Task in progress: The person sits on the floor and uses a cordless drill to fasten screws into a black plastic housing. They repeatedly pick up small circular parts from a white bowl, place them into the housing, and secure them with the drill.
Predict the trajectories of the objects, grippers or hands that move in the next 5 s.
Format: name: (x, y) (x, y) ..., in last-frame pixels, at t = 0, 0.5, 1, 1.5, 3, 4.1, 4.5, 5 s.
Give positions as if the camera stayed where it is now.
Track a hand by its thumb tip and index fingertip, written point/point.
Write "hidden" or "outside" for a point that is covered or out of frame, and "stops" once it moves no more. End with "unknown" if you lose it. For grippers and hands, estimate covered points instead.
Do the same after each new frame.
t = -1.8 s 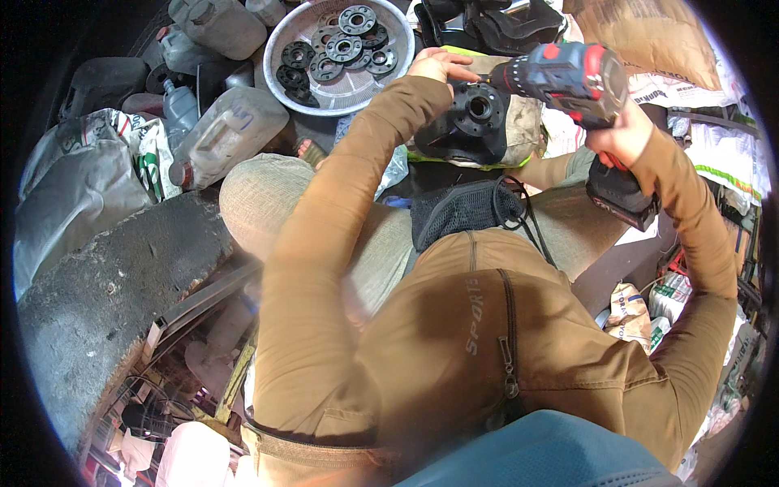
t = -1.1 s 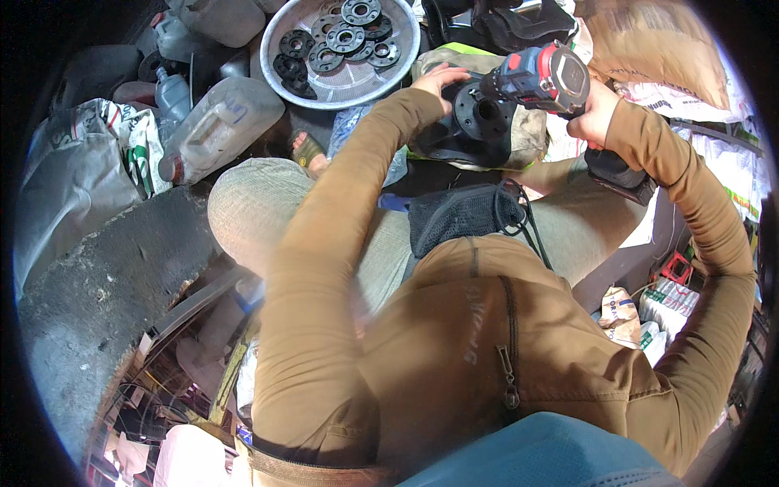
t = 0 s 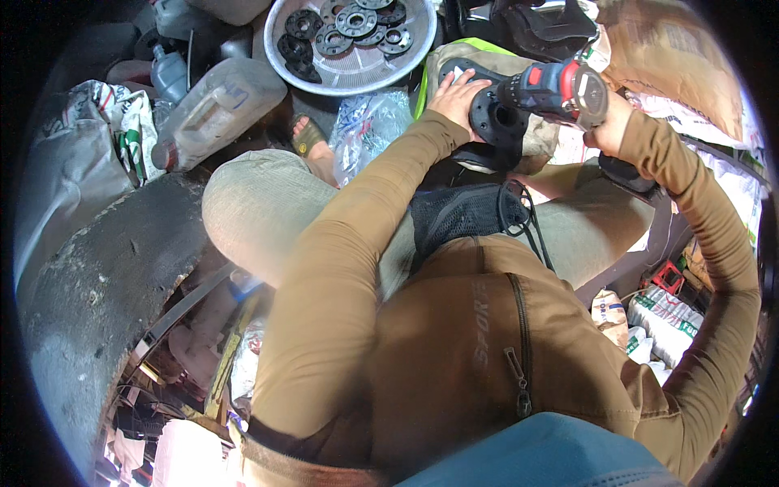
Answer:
blue and red cordless drill: (557, 91) (639, 208) (605, 228) (609, 227) (638, 206) (555, 117) (561, 125) (550, 136)
left hand: (485, 137)/(490, 84) (475, 139)/(481, 77) (502, 71)/(506, 68) (510, 80)/(503, 70) (517, 136)/(526, 128) (452, 121)/(482, 107) (494, 137)/(488, 82) (493, 137)/(490, 85)
right hand: (579, 138)/(560, 113) (627, 260)/(629, 226) (602, 266)/(602, 242) (602, 262)/(602, 240) (620, 262)/(627, 221) (580, 170)/(567, 147) (578, 168)/(557, 143) (582, 166)/(562, 148)

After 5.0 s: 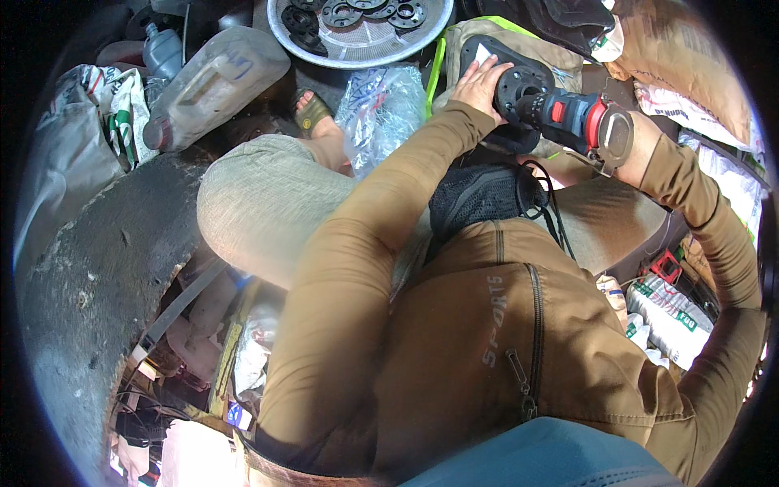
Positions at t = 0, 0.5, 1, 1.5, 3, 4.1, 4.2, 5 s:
blue and red cordless drill: (576, 122) (633, 152) (618, 227) (617, 228) (667, 210) (595, 136) (594, 136) (591, 141)
left hand: (512, 118)/(512, 65) (503, 114)/(502, 58) (535, 68)/(531, 60) (528, 54)/(521, 46) (557, 126)/(568, 121) (506, 114)/(528, 71) (503, 116)/(518, 67) (511, 122)/(510, 65)
right hand: (606, 155)/(587, 135) (642, 210)/(633, 176) (610, 265)/(609, 240) (609, 261)/(612, 236) (640, 258)/(647, 226) (605, 175)/(601, 155) (606, 174)/(601, 155) (607, 166)/(594, 148)

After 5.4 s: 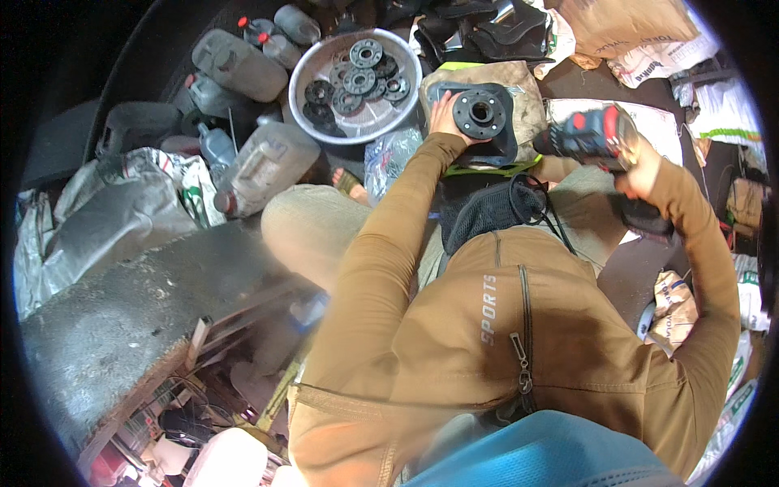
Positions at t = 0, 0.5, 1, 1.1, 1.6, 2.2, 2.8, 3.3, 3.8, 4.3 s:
blue and red cordless drill: (594, 136) (569, 233) (563, 213) stops
black plastic housing with round flange: (476, 121) (530, 65) (650, 107) (646, 111) (616, 181) hidden hidden hidden hidden hidden
black plastic housing: hidden hidden hidden hidden (517, 32) (517, 32) (513, 26) (509, 14) (480, 127) (474, 123)
left hand: (485, 140)/(463, 94) (533, 102)/(517, 36) (637, 140)/(675, 113) (649, 151)/(687, 122) (502, 116)/(523, 67) (392, 161)/(375, 131) (414, 131)/(399, 103) (407, 137)/(393, 111) (409, 139)/(393, 111) (369, 123)/(360, 119)
right hand: (619, 186)/(599, 161) (581, 260)/(585, 229) (674, 182)/(647, 141) (673, 166)/(654, 137) (633, 195)/(624, 191) (636, 111)/(629, 103) (514, 68)/(502, 58) outside (469, 99)/(464, 79) (489, 141)/(470, 117)

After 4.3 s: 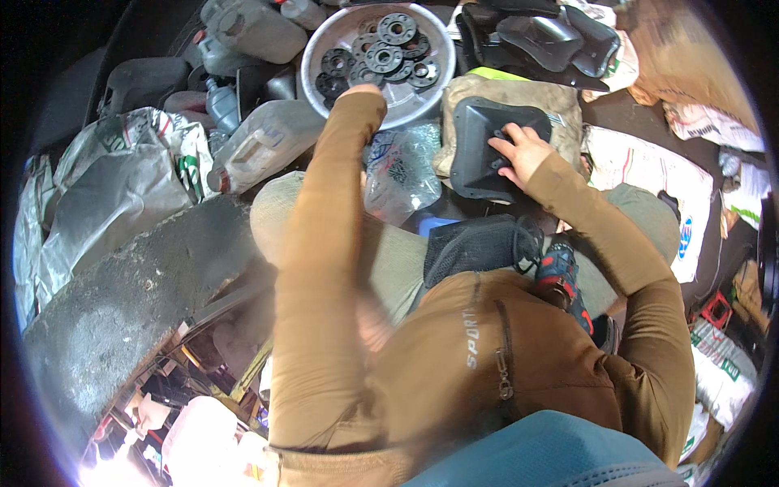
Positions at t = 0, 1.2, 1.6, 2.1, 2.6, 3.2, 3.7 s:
black round flange with holes: hidden (442, 43) (519, 172) (504, 159) stops
left hand: (382, 114)/(374, 106) (413, 44)/(418, 35) (498, 163)/(498, 151) (487, 155)/(482, 149) (489, 147)/(483, 143) stops
right hand: (508, 172)/(493, 139) (543, 105)/(537, 72) (544, 166)/(531, 143) (529, 154)/(525, 146) (528, 150)/(523, 140) stops

